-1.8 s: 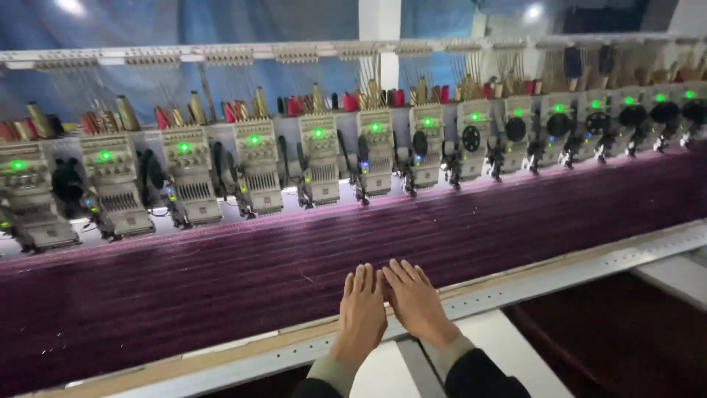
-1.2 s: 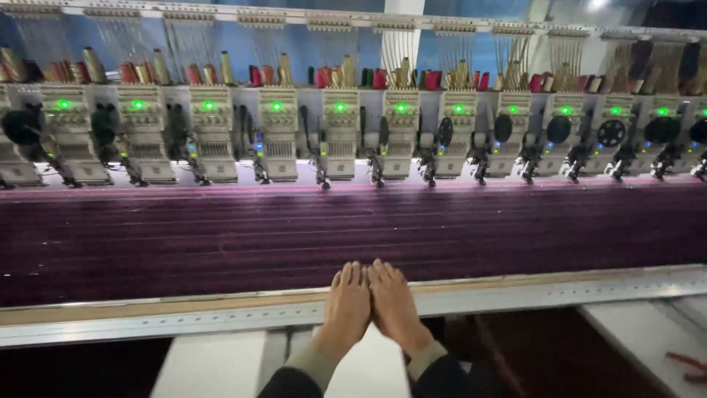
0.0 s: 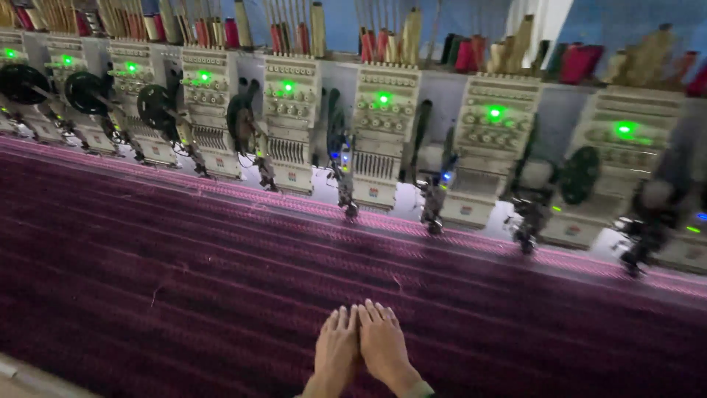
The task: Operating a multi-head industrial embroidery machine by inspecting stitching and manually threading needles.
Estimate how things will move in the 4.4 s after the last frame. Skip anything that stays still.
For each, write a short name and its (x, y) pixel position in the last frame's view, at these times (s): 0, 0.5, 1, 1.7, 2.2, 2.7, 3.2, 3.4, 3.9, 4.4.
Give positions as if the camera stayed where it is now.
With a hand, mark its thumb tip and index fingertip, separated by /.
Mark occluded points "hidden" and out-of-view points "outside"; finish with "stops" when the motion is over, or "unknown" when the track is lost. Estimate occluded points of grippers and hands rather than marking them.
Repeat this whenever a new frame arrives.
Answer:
loose pink thread: hidden (348, 237) (344, 227) (339, 212) (339, 213) (340, 211) (331, 203) stops
left hand: (352, 331)/(353, 305) (353, 279)/(350, 264) (342, 201)/(348, 203) (344, 190)/(350, 195) (337, 179)/(347, 193) (344, 180)/(348, 194) (340, 204)/(341, 206) (381, 249)/(378, 235) (400, 248)/(398, 236) (391, 205)/(395, 211)
right hand: (363, 325)/(359, 305) (359, 278)/(362, 262) (360, 206)/(358, 204) (350, 192)/(345, 192) (350, 197)/(347, 188) (353, 198)/(350, 188) (361, 217)/(360, 218) (386, 244)/(387, 240) (405, 248)/(408, 240) (407, 206)/(407, 202)

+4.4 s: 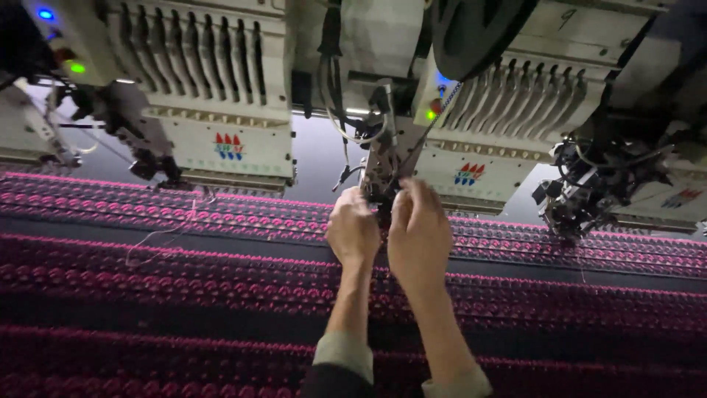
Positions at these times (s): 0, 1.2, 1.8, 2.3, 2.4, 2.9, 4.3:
left hand: (356, 191)/(363, 201) (335, 243)/(341, 247) (401, 189)/(410, 193) (410, 154)/(411, 198) (414, 151)/(409, 199) (383, 203)/(382, 225) (495, 132)/(487, 172)
right hand: (404, 196)/(399, 186) (480, 286)/(463, 285) (463, 189)/(452, 184) (454, 170)/(441, 168) (451, 172)/(441, 176) (506, 266)/(499, 278) (551, 173)/(534, 171)

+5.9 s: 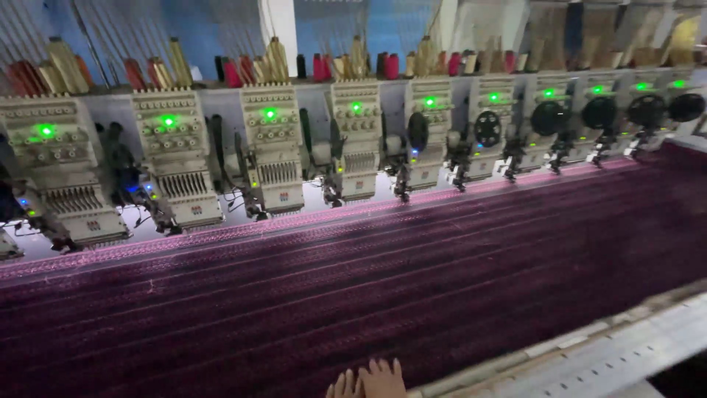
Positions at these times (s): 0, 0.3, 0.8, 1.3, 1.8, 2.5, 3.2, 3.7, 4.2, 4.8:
left hand: (367, 376)/(365, 358) (397, 338)/(397, 313) (521, 343)/(505, 308) (528, 314)/(506, 296) (424, 352)/(411, 332) (349, 226)/(348, 225) (333, 208)/(336, 206) (336, 184)/(334, 197) (346, 236)/(342, 235) (379, 211)/(378, 211)
right hand: (361, 373)/(359, 361) (409, 330)/(398, 309) (504, 344)/(486, 308) (557, 323)/(539, 294) (443, 329)/(436, 304) (374, 235)/(376, 232) (351, 198)/(347, 198) (356, 208)/(350, 207) (398, 241)/(394, 238) (398, 223)/(398, 220)

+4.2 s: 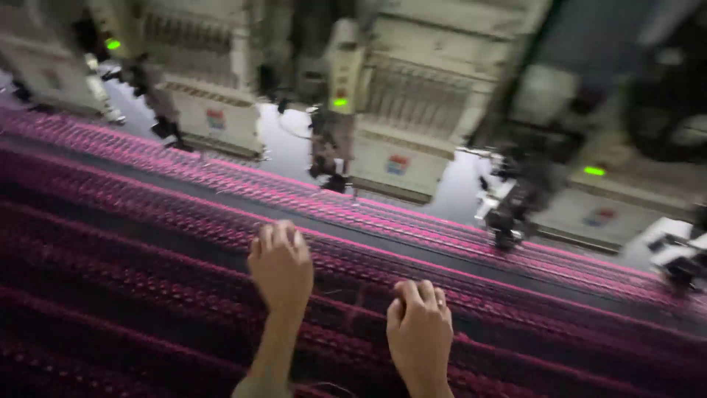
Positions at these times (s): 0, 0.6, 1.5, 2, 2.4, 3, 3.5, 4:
left hand: (300, 239)/(296, 233) (401, 220)/(402, 219) (408, 136)/(403, 167) (380, 198)/(378, 203) (405, 292)/(413, 269) (413, 192)/(421, 200) (426, 145)/(434, 179) (427, 152)/(419, 171)
right hand: (398, 304)/(396, 291) (428, 262)/(434, 255) (439, 180)/(427, 168) (468, 266)/(464, 260) (435, 296)/(445, 273) (461, 201)/(455, 195) (447, 189)/(445, 174) (468, 258)/(462, 263)

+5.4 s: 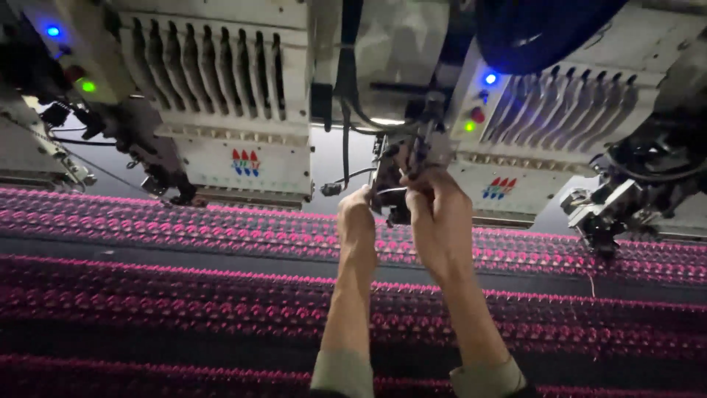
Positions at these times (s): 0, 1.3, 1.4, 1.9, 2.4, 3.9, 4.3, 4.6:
left hand: (376, 187)/(390, 200) (463, 365)/(467, 321) (466, 326)/(471, 291) (423, 205)/(432, 218) (462, 167)/(444, 187) (543, 216)/(547, 212) (550, 216)/(558, 208) (548, 215)/(554, 212)
right hand: (418, 192)/(407, 183) (483, 343)/(485, 313) (502, 327)/(502, 301) (515, 220)/(499, 209) (523, 225)/(503, 213) (627, 225)/(627, 213) (627, 216)/(617, 205) (624, 211)/(618, 199)

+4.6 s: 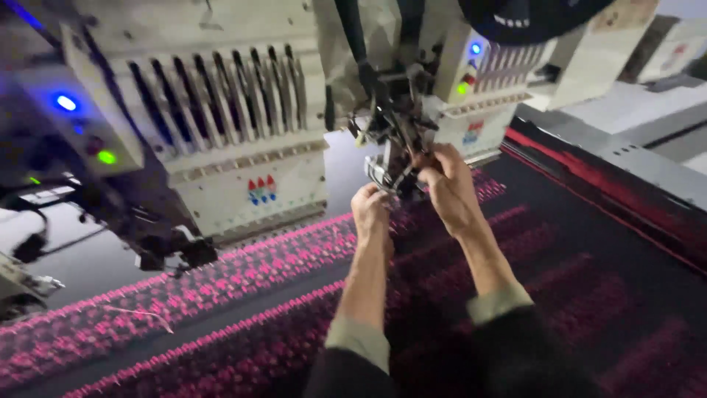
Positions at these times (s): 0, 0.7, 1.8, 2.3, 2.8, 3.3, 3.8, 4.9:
left hand: (384, 194)/(388, 190) (385, 196)/(389, 191) (373, 179)/(372, 171) (376, 185)/(377, 178) (403, 349)/(394, 304) unknown
right hand: (420, 173)/(413, 165) (418, 171)/(410, 171) (385, 162)/(412, 173) (386, 151)/(410, 152) (408, 341)/(419, 298) unknown

